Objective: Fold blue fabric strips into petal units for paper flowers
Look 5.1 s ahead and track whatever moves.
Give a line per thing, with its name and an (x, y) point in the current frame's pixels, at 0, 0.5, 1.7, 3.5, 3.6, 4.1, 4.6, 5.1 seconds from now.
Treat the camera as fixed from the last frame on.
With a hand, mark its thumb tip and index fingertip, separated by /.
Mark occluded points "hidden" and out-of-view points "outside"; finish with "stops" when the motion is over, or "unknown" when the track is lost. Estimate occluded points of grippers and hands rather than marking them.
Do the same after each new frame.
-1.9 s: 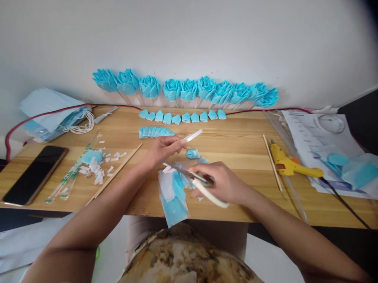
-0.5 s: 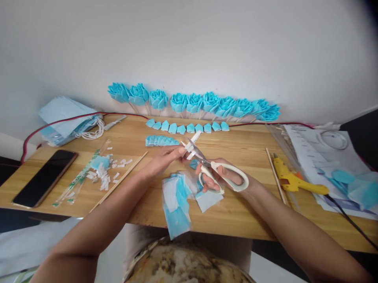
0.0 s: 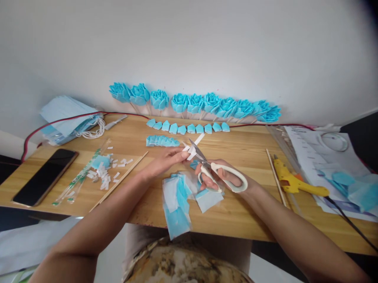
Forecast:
white-handled scissors: (213, 169) (214, 170) (316, 166) (238, 178) stops
white double-sided tape roll: (186, 153) (187, 152) (233, 148) stops
folded blue fabric petal: (194, 165) (194, 165) (194, 165) (204, 153) (203, 152) (186, 146) (186, 149) (189, 152)
left hand: (191, 152)/(189, 163) (188, 151)/(188, 161) (233, 157)/(238, 148) (200, 149)/(202, 151) (203, 155)/(200, 161) (187, 148)/(185, 156) (185, 151)/(184, 158) (188, 152)/(185, 162)
right hand: (222, 171)/(199, 178) (223, 164)/(201, 177) (313, 164)/(295, 150) (209, 161)/(212, 162) (206, 161)/(210, 163) (249, 149)/(243, 144) (234, 156)/(232, 155) (236, 154)/(233, 154)

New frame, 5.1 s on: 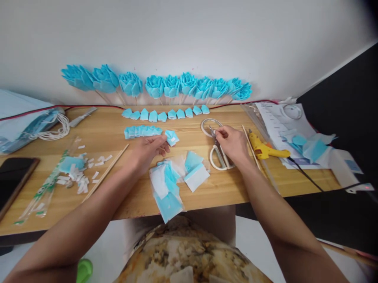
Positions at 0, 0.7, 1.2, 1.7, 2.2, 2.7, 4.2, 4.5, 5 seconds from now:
folded blue fabric petal: (172, 138) (172, 140) (175, 141) (182, 154) (183, 156) (183, 154) (180, 148) (179, 147) (174, 142)
left hand: (170, 137)/(169, 147) (171, 139)/(170, 149) (172, 140)/(171, 150) (182, 152)/(174, 165) (181, 152)/(174, 166) (181, 150)/(175, 164) (176, 145)/(172, 157) (174, 140)/(169, 155) (177, 147)/(170, 150)
right hand: (217, 133)/(214, 133) (218, 132)/(217, 133) (221, 128)/(218, 128) (191, 150)/(185, 151) (189, 152)/(181, 153) (189, 153)/(180, 153) (183, 149)/(175, 132) (181, 148)/(171, 132) (177, 148)/(169, 133)

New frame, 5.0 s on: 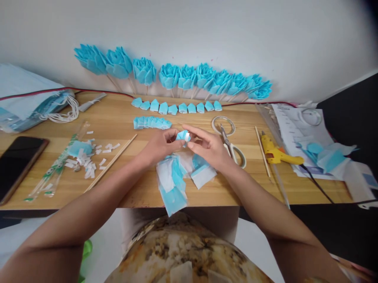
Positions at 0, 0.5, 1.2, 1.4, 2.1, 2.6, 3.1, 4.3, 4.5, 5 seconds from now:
folded blue fabric petal: (184, 137) (185, 143) (189, 141) (188, 140) (189, 139) (190, 137) (188, 135) (182, 145) stops
left hand: (188, 142)/(180, 144) (186, 147)/(176, 150) (192, 143)/(186, 144) (190, 143)/(182, 146) (187, 142)/(182, 147) (188, 142)/(182, 146) (187, 138)/(187, 139) (187, 139)/(183, 142) stops
right hand: (188, 143)/(181, 126) (189, 143)/(181, 126) (193, 138)/(187, 124) (193, 137)/(188, 124) (191, 138)/(185, 125) (198, 130)/(192, 121) (191, 140)/(187, 124) (189, 145)/(184, 129) (190, 141)/(189, 141) (189, 141)/(187, 141)

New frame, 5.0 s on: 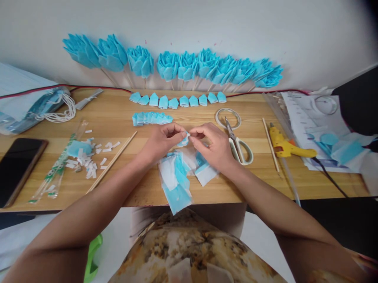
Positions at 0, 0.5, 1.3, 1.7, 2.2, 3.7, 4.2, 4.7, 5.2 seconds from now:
folded blue fabric petal: (183, 141) (184, 141) (184, 142) (187, 139) (187, 131) (194, 128) (192, 128) (193, 130) (192, 132)
right hand: (192, 137)/(190, 137) (193, 136)/(191, 138) (192, 137)/(191, 141) (195, 137)/(196, 141) (194, 132)/(191, 134) (195, 135)/(201, 141) (194, 136)/(198, 141) stops

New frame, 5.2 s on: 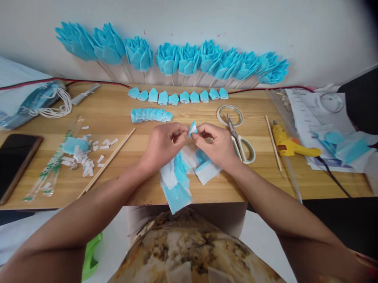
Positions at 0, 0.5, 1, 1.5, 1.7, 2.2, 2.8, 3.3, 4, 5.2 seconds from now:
folded blue fabric petal: (193, 129) (192, 129) (199, 120) (196, 122) (194, 123) (195, 122) (193, 129) (192, 128) (193, 120) (194, 120)
left hand: (183, 134)/(188, 136) (184, 132)/(186, 136) (121, 100)/(119, 110) (91, 133)/(88, 134) (132, 127)/(136, 123) (194, 122)/(189, 128) (194, 126)/(191, 125) (191, 124)/(190, 117) (193, 131)/(197, 134) (189, 130)/(190, 131)
right hand: (194, 135)/(198, 140) (194, 135)/(198, 140) (199, 127)/(203, 133) (195, 129)/(199, 133) (196, 130)/(199, 134) (202, 127)/(198, 133) (201, 129)/(200, 133) (200, 129)/(198, 134) (200, 124)/(200, 131) (196, 129)/(193, 132)

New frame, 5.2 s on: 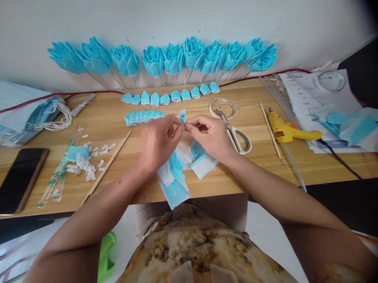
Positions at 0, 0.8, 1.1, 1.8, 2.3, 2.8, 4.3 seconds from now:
folded blue fabric petal: (182, 117) (185, 119) (186, 119) (185, 120) (183, 112) (181, 118) (172, 118)
left hand: (179, 127)/(180, 128) (178, 127)/(180, 127) (177, 127)/(180, 128) (177, 125)/(180, 127) (138, 110)/(140, 115) (85, 146)/(89, 151) (153, 131)/(159, 127)
right hand: (186, 125)/(184, 128) (187, 127)/(185, 129) (187, 127)/(184, 129) (186, 126)/(185, 129) (191, 120)/(191, 123) (187, 124)/(189, 126) (173, 112)/(177, 115)

